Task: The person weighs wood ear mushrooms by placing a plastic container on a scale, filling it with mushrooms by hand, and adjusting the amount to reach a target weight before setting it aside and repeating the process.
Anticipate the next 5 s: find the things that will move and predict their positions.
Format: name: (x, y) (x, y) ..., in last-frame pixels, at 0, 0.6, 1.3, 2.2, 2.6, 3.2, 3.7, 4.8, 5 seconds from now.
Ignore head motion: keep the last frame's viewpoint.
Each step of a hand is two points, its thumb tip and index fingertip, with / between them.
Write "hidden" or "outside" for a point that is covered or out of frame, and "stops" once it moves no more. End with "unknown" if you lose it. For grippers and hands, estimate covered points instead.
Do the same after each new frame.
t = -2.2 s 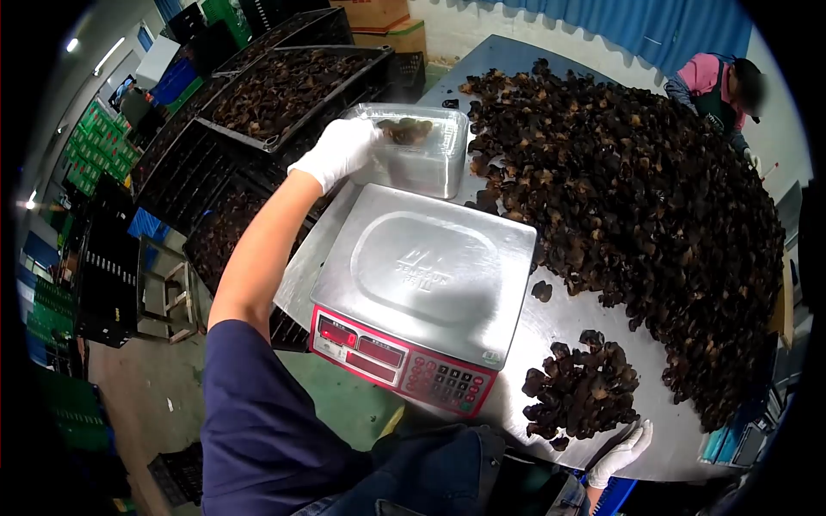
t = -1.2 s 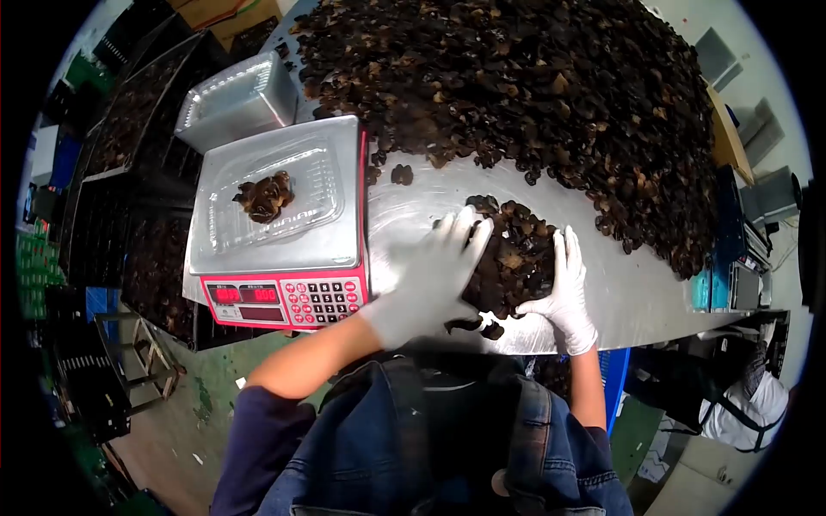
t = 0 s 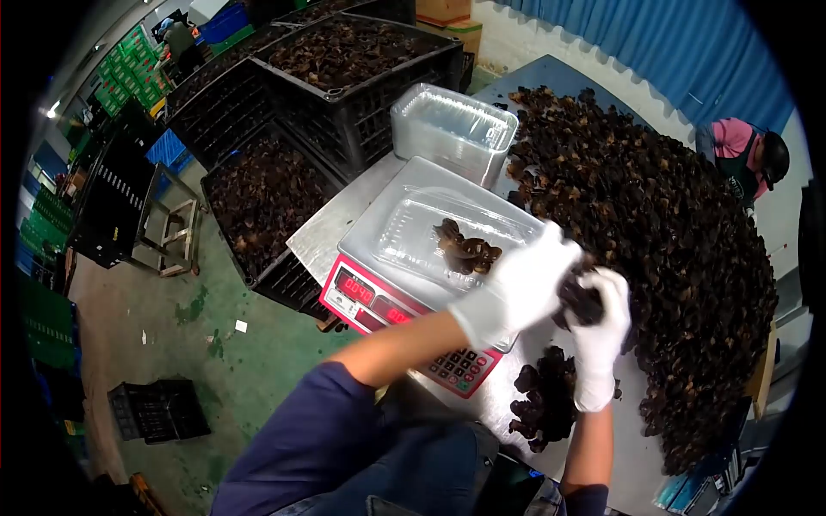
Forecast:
clear plastic tray: (454, 241) (454, 241) (454, 241) (454, 241) (454, 241) (454, 241) (454, 241) (632, 472) (632, 495)
handful of wood ear mushrooms: (580, 294) (480, 253) (470, 247) (470, 247) (470, 247) (470, 247) (470, 247) (635, 474) (633, 496)
left hand: (558, 291)/(567, 264) (436, 257)/(444, 202) (383, 191)/(381, 168) (518, 377)/(541, 361) (531, 378)/(536, 373) (405, 226)/(404, 199) (385, 196)/(376, 173) (485, 152)/(496, 127) (444, 125)/(454, 124)
right hand: (569, 309)/(582, 285) (482, 282)/(500, 220) (568, 250)/(556, 230) (602, 342)/(602, 336) (587, 358)/(590, 349) (583, 345)/(585, 336) (571, 301)/(584, 280) (640, 512)/(641, 500) outside

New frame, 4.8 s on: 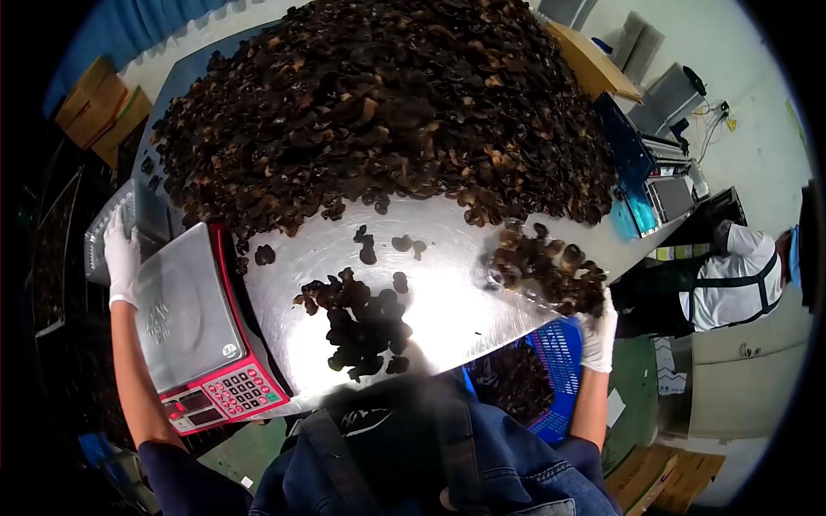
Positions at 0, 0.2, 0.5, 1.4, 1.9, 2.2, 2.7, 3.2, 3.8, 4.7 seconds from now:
clear plastic tray: (542, 273) (583, 274) (592, 266) (583, 274) stops
clear plastic tray: hidden (126, 219) (125, 216) (158, 323) stops
handful of wood ear mushrooms: (547, 271) (585, 274) (593, 265) (584, 273) stops
handful of wood ear mushrooms: (357, 322) (357, 322) (357, 322) (346, 318) (368, 315) (366, 302) (371, 267) (152, 308) (158, 323) (158, 323)
left hand: (130, 234)/(122, 209) (117, 237)/(122, 227) (114, 224)/(121, 224) (177, 355)/(173, 338) (365, 367)/(318, 288) (362, 339)/(339, 263) (349, 294)/(341, 258) (153, 341)/(134, 308) (131, 347)/(102, 319) (338, 318)/(329, 300)
right hand: (605, 287)/(592, 278) (626, 292)/(617, 283) (628, 287)/(618, 278) (359, 351)/(364, 285) (387, 344)/(372, 279) (374, 340)/(366, 272) (361, 294)/(353, 252) (164, 339)/(139, 295) (236, 258)/(225, 232) (374, 252)/(360, 244)

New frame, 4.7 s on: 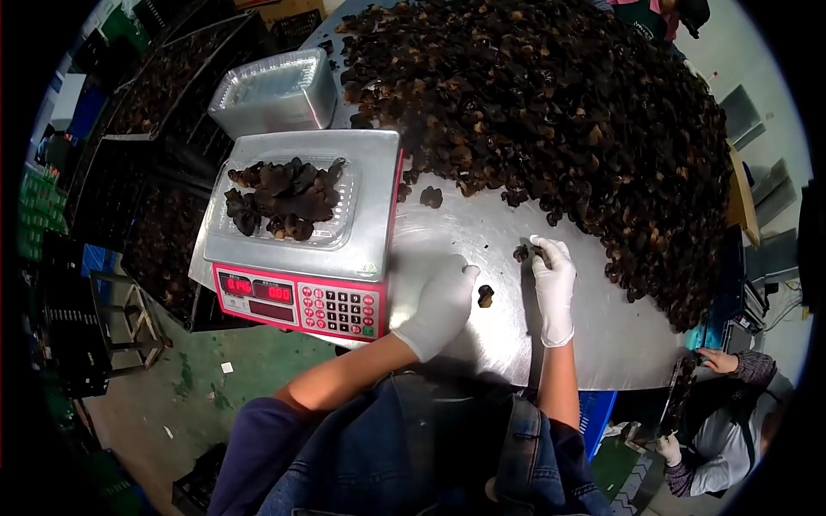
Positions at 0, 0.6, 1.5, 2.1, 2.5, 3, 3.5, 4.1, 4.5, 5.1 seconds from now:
few wood ear mushroom pieces: hidden hidden hidden hidden hidden (531, 271) (531, 271) (527, 280) (530, 295) (450, 245)
left hand: (473, 294)/(473, 274) (484, 292)/(487, 287) (230, 187)/(230, 170) (169, 223)/(165, 203) (320, 292)/(328, 264) (460, 325)/(466, 312) (493, 250)/(494, 244) (516, 283)/(517, 270) (526, 298)/(533, 277) (426, 249)/(434, 240)
right hand: (540, 256)/(533, 243) (538, 270)/(540, 259) (422, 270)/(416, 260) (452, 141)/(451, 111) (520, 235)/(522, 203) (582, 294)/(589, 277) (616, 311)/(620, 304) (569, 287)/(575, 278) (541, 299)/(570, 265) (560, 273)/(561, 267)

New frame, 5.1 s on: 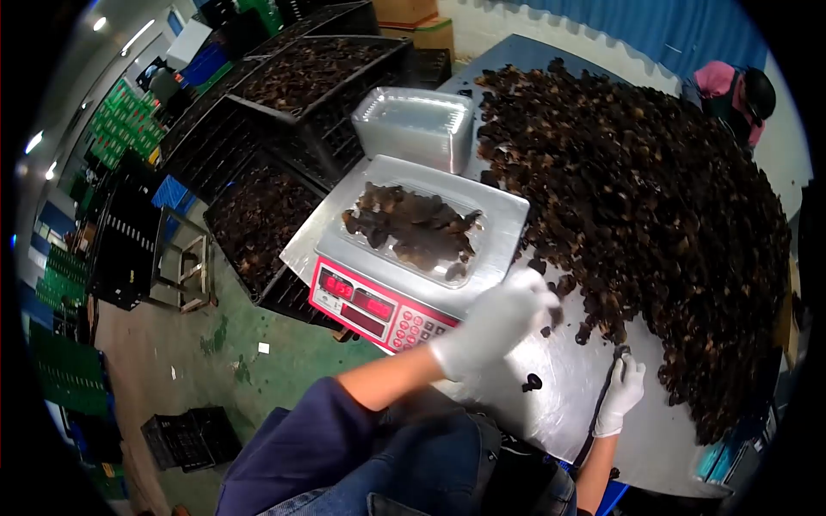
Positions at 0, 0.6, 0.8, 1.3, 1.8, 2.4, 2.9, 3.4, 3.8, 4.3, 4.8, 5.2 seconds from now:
clear plastic tray: (416, 228) (416, 228) (416, 228) (416, 228) (541, 293) (662, 473) (674, 466) stops
clear plastic tray: hidden hidden hidden hidden hidden (421, 112) (427, 115) (453, 149) (421, 219) stops
handful of wood ear mushrooms: (416, 227) (416, 227) (416, 227) (416, 227) (541, 294) (663, 474) (675, 465) stops
few wood ear mushroom pieces: (552, 313) (370, 217) (367, 221) (367, 221) hidden hidden hidden hidden hidden hidden hidden hidden
left hand: (536, 311)/(544, 305) (361, 222)/(355, 179) (342, 220)/(339, 179) (349, 202)/(348, 179) (481, 264)/(476, 226) (407, 130)/(417, 111) (407, 121)/(410, 118) (415, 177)/(431, 172) (515, 377)/(542, 342) (572, 365)/(586, 335) (608, 300)/(617, 292) (585, 361)/(596, 346)
right hand: (622, 362)/(625, 357) (460, 235)/(461, 217) (453, 235)/(454, 218) (512, 236)/(533, 206) (614, 309)/(594, 306) (666, 506)/(668, 494) (660, 510)/(663, 505) (587, 507)/(603, 496) (594, 317)/(629, 287) (618, 375)/(630, 363) (647, 328)/(656, 313) (616, 376)/(629, 365)

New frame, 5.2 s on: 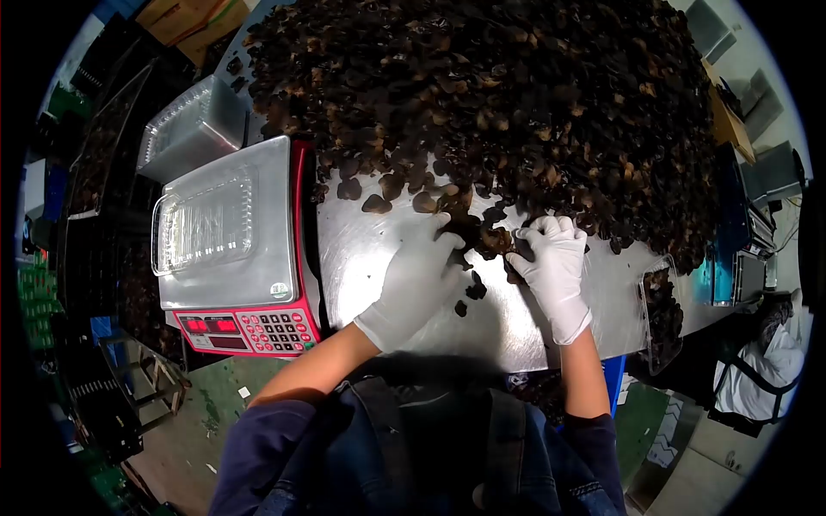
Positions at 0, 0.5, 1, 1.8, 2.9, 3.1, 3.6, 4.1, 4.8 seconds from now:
handful of wood ear mushrooms: (488, 245) (506, 256) (503, 271) (496, 279) (508, 275) (509, 277) (450, 250) (183, 220) (198, 217)
left hand: (452, 265)/(456, 242) (465, 265)/(468, 232) (486, 331)/(499, 309) (448, 287)/(451, 259) (488, 298)/(484, 220) (491, 285)/(504, 241) (420, 262)/(424, 219) (184, 233)/(179, 205) (299, 303)/(289, 257)
right hand: (515, 259)/(524, 240) (591, 380)/(592, 370) (533, 288)/(538, 267) (561, 238)/(564, 231) (502, 305)/(534, 236) (509, 303)/(520, 265) (443, 267)/(441, 225) (198, 239)/(190, 195) (539, 247)/(546, 245)

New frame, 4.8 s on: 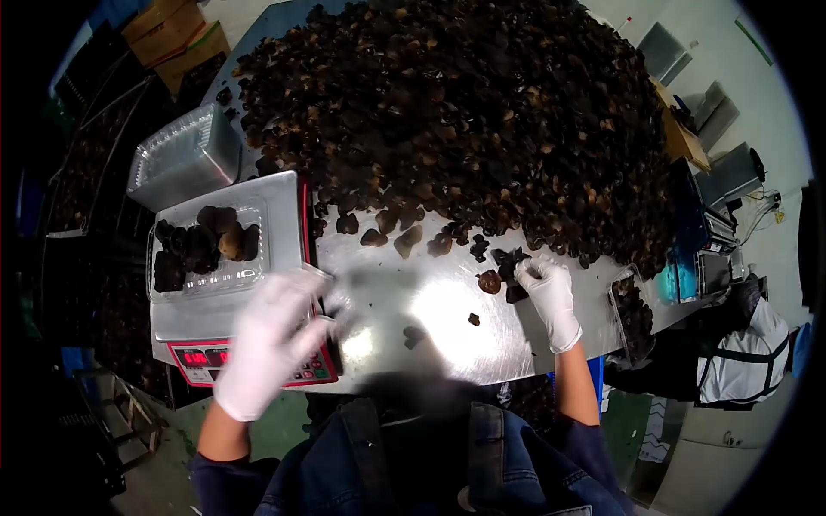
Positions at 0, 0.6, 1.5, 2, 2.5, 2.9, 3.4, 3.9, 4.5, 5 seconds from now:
handful of wood ear mushrooms: (503, 273) (522, 272) (522, 272) (522, 272) (524, 274) (514, 282) (514, 282) (524, 280) (439, 241) (203, 249)
left hand: (330, 325)/(320, 282) (460, 340)/(463, 331) (470, 283)/(472, 277) (472, 290)/(472, 276) (499, 276)/(503, 257) (477, 281)/(486, 261) (468, 323)/(462, 257) (505, 302)/(521, 252) (414, 248)/(415, 226) (208, 274)/(182, 236)
right hand: (520, 268)/(525, 265) (526, 244)/(526, 244) (559, 300)/(568, 279) (551, 311)/(561, 292) (526, 291)/(535, 270) (533, 231)/(546, 209) (546, 317)/(555, 281) (513, 307)/(532, 252) (435, 253)/(429, 217) (228, 273)/(199, 207)

